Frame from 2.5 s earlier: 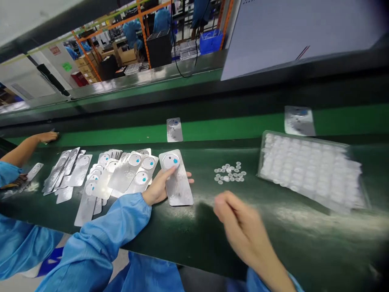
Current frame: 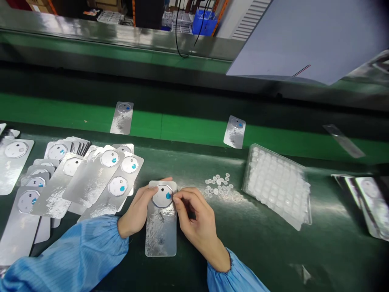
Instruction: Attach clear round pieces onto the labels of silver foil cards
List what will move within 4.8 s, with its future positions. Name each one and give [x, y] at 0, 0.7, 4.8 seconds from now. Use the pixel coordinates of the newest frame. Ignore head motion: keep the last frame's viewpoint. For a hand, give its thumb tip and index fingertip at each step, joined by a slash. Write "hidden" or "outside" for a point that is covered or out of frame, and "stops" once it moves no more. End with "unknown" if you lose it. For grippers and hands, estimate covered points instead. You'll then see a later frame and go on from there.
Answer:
silver foil card with round label: [161, 219] [159, 217] [183, 196]
left hand: [158, 185]/[169, 180] [174, 198]/[166, 207] [200, 205]/[191, 197]
right hand: [178, 199]/[172, 199] [181, 199]/[180, 195] [274, 261]/[247, 243]

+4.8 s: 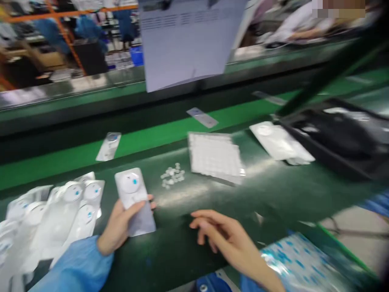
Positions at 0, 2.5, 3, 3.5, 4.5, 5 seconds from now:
silver foil card with round label: [135, 202] [120, 214] [125, 221] [126, 218] [128, 221] [130, 220]
left hand: [146, 203]/[147, 199] [131, 195]/[128, 187] [135, 200]/[137, 202] [129, 197]/[138, 188] [124, 195]/[137, 192] [122, 195]/[131, 190]
right hand: [202, 221]/[194, 217] [338, 244]/[327, 259] [136, 195]/[134, 198] [138, 197]/[128, 194] [135, 200]/[132, 201] [134, 198]/[132, 202]

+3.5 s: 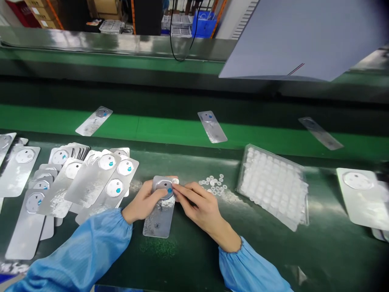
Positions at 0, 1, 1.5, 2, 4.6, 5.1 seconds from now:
silver foil card with round label: [160, 208] [160, 210] [158, 208] [157, 204] [160, 198] [172, 221]
small clear round piece: hidden hidden hidden hidden [222, 189] [204, 213]
left hand: [170, 189]/[178, 182] [162, 184]/[175, 184] [157, 181]/[165, 178] [161, 183]/[165, 165] [163, 196]/[159, 168] [175, 221]/[172, 192]
right hand: [178, 192]/[170, 186] [175, 194]/[170, 194] [176, 194]/[172, 196] outside [224, 189]/[217, 189] [205, 216]/[199, 209]

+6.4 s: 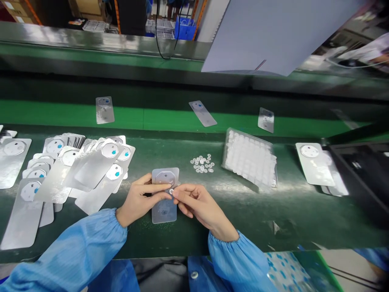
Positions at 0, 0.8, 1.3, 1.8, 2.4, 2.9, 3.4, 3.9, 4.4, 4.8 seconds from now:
silver foil card with round label: [165, 196] [163, 197] [162, 198] [161, 198] [155, 206] [114, 108] [93, 86] stops
silver foil card with round label: [105, 109] [105, 109] [105, 109] [105, 109] [105, 109] [105, 109] [128, 145] [151, 179] [162, 188] [162, 188]
small clear round piece: [171, 191] [171, 185] [170, 183] [169, 180] hidden hidden hidden hidden hidden hidden
left hand: [169, 195]/[172, 187] [170, 193]/[169, 192] [168, 191]/[169, 192] [166, 188]/[160, 181] [165, 186]/[161, 175] [121, 94]/[121, 95] unknown
right hand: [172, 192]/[173, 201] [172, 185]/[172, 189] [169, 183]/[171, 190] [166, 180]/[167, 178] [165, 185]/[170, 173] [172, 173]/[174, 168] [170, 168]/[167, 169] [156, 188]/[157, 201] [185, 181]/[177, 177] [175, 177]/[168, 170]

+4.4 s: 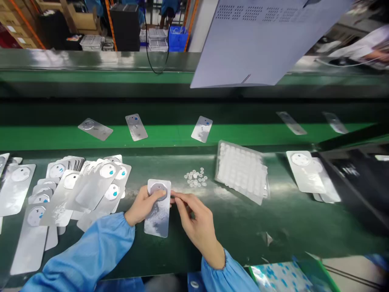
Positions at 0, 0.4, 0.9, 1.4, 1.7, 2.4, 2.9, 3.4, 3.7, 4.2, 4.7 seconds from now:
small clear round piece: hidden hidden hidden hidden hidden [203, 183] [181, 194] [170, 194] stops
left hand: [169, 191]/[168, 192] [161, 188]/[166, 187] [158, 187]/[166, 187] [157, 183]/[168, 185] [157, 184]/[169, 183] [158, 183]/[166, 181] [160, 189]/[163, 188] [168, 199]/[171, 196] stops
right hand: [178, 201]/[170, 196] [169, 196]/[163, 189] [168, 194]/[163, 192] [166, 192]/[164, 196] [244, 220]/[242, 223] [202, 182]/[202, 185] [180, 192]/[179, 196] [176, 197]/[166, 196] [173, 197]/[171, 201] [170, 198]/[169, 202] [169, 196]/[172, 207]

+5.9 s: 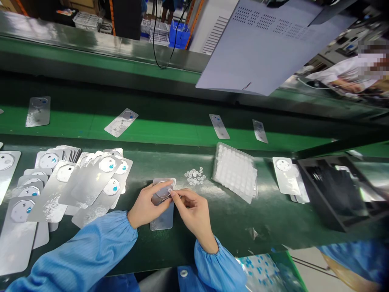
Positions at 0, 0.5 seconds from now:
left hand: [170, 198]/[174, 182] [169, 197]/[157, 167]
right hand: [172, 193]/[168, 196] [169, 191]/[175, 201]

